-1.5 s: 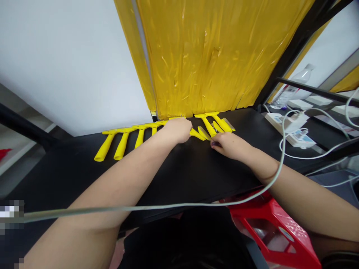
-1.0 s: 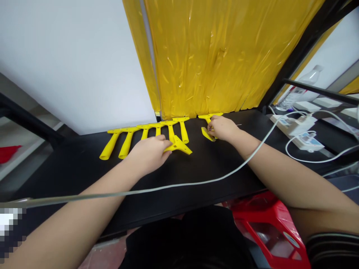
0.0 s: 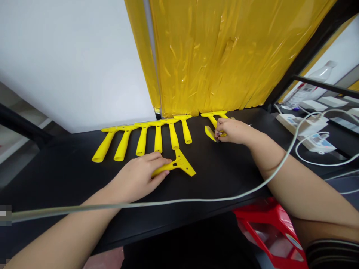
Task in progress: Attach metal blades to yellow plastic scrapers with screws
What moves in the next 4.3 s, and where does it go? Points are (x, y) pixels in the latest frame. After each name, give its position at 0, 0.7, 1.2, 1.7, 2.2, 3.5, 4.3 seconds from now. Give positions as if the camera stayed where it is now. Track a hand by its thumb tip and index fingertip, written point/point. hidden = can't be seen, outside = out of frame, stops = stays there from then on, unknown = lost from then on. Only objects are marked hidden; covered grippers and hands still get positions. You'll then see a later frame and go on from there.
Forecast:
small red-handled screwdriver: (223, 132) (225, 132) (228, 131) (226, 131) (224, 131) (238, 114) (227, 130)

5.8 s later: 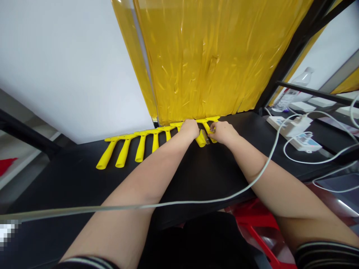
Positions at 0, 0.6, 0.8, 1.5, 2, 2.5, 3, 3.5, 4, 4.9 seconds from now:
yellow plastic scraper: (198, 134) (197, 135) (196, 134) (194, 133) (190, 133) stops
yellow plastic scraper: (179, 127) (179, 127) (179, 127) (179, 127) (179, 127) (179, 127) (179, 127) (171, 142) (164, 142) (148, 145)
small red-handled screwdriver: (214, 129) (215, 129) (215, 130) (232, 121) (214, 127) hidden hidden hidden hidden hidden
left hand: (199, 130)/(195, 128) (196, 130)/(198, 132) (191, 127)/(195, 128) (203, 145)/(203, 140) (190, 146)/(187, 138) (174, 154)/(175, 142) (174, 153)/(175, 142) (174, 153)/(175, 143) (174, 151)/(176, 142) (161, 133)/(158, 131)
right hand: (210, 135)/(211, 131) (210, 135)/(211, 131) (211, 134)/(211, 131) (227, 124)/(227, 124) (207, 129)/(206, 128) (177, 145)/(183, 137) (180, 149)/(183, 141) (179, 149)/(181, 141) (178, 144)/(178, 139) (172, 158)/(178, 157)

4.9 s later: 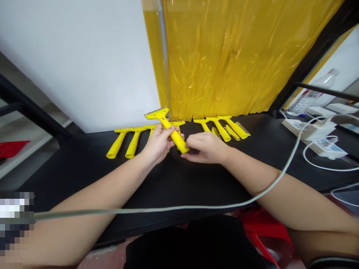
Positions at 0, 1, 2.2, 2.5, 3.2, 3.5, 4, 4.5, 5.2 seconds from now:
yellow plastic scraper: (170, 129) (190, 161) stops
small red-handled screwdriver: hidden (202, 134) (196, 141) (199, 142) (201, 138) (198, 138) (200, 138) (202, 138) (207, 142)
metal scraper blade: (155, 111) (204, 162) (204, 161) (204, 161) (205, 162) (204, 161) (205, 162) (204, 162) (206, 165)
left hand: (175, 124)/(171, 123) (185, 168)/(190, 162) stops
right hand: (185, 151)/(191, 150) (198, 122)/(201, 129) (196, 130)/(199, 128) (199, 122)/(203, 127) (199, 120)/(200, 130) (199, 121)/(202, 128) (200, 120)/(199, 127) (200, 118)/(201, 129) (205, 122)/(210, 136)

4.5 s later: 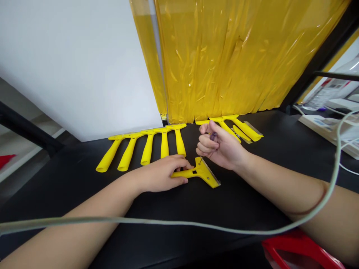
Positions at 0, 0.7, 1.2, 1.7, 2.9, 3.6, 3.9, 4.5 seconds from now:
small red-handled screwdriver: (209, 145) (215, 151) (211, 157) (211, 159) (207, 157) (209, 154) (210, 152) (213, 154)
right hand: (205, 121)/(207, 135) (212, 126)/(218, 143) (207, 141)/(214, 149) (211, 152)/(214, 147) (203, 141)/(207, 146) (205, 133)/(204, 145) (205, 134)/(206, 148) (205, 128)/(207, 142)

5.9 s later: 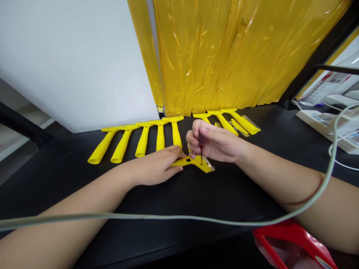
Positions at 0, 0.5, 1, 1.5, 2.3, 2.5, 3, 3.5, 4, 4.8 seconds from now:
yellow plastic scraper: (188, 161) (188, 160) (188, 160) (187, 160) (188, 161) (188, 157) (188, 158) (188, 154) (185, 153) (178, 141)
small red-handled screwdriver: (201, 145) (204, 130) (201, 132) (197, 135) (205, 130) (214, 133) (212, 127) (209, 133) stops
metal scraper blade: (208, 162) (205, 159) (205, 158) (204, 159) (206, 160) (212, 169) stops
left hand: (184, 168)/(188, 163) (184, 168)/(186, 163) (184, 168)/(187, 162) (184, 168)/(188, 162) (184, 169)/(188, 163) (185, 164)/(189, 161) (183, 166)/(189, 159) (182, 161)/(191, 155) (178, 158)/(186, 152) (172, 148)/(174, 145)
right hand: (200, 126)/(199, 137) (212, 99)/(208, 121) (202, 106)/(204, 124) (198, 113)/(200, 127) (214, 97)/(203, 119) (215, 100)/(211, 116) (194, 132)/(200, 133) (191, 148)/(195, 136) (194, 139)/(198, 140) (190, 139)/(193, 138)

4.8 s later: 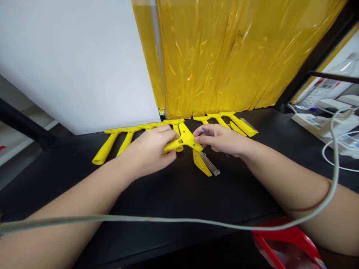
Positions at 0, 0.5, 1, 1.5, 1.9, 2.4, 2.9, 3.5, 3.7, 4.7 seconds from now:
yellow plastic scraper: (179, 142) (178, 141) (172, 138) (170, 138) (168, 143) (164, 147) (164, 148) (165, 148) (164, 149) (162, 148)
small red-handled screwdriver: (210, 136) (209, 134) (210, 146) (218, 149) (256, 166) (274, 170) stops
yellow plastic clamp plate: (201, 164) (201, 164) (201, 164) (201, 164) (201, 164) (197, 160) (192, 139) (192, 129) (194, 128) hidden
metal scraper blade: (210, 164) (210, 164) (210, 164) (209, 163) (209, 160) (204, 157) hidden hidden hidden hidden
left hand: (173, 149)/(176, 146) (173, 148)/(176, 145) (168, 145)/(166, 144) (167, 146)/(165, 145) (165, 153)/(161, 152) (161, 157)/(162, 150) (161, 158)/(162, 151) (161, 158)/(162, 151) (160, 158)/(162, 151) (157, 157)/(159, 150)
right hand: (191, 141)/(194, 140) (192, 143)/(194, 140) (208, 151)/(207, 152) (209, 162)/(210, 150) (244, 161)/(235, 157) (204, 192)/(196, 166) (188, 163)/(189, 146) (187, 147)/(189, 134) (186, 148)/(189, 136) (195, 138)/(190, 141)

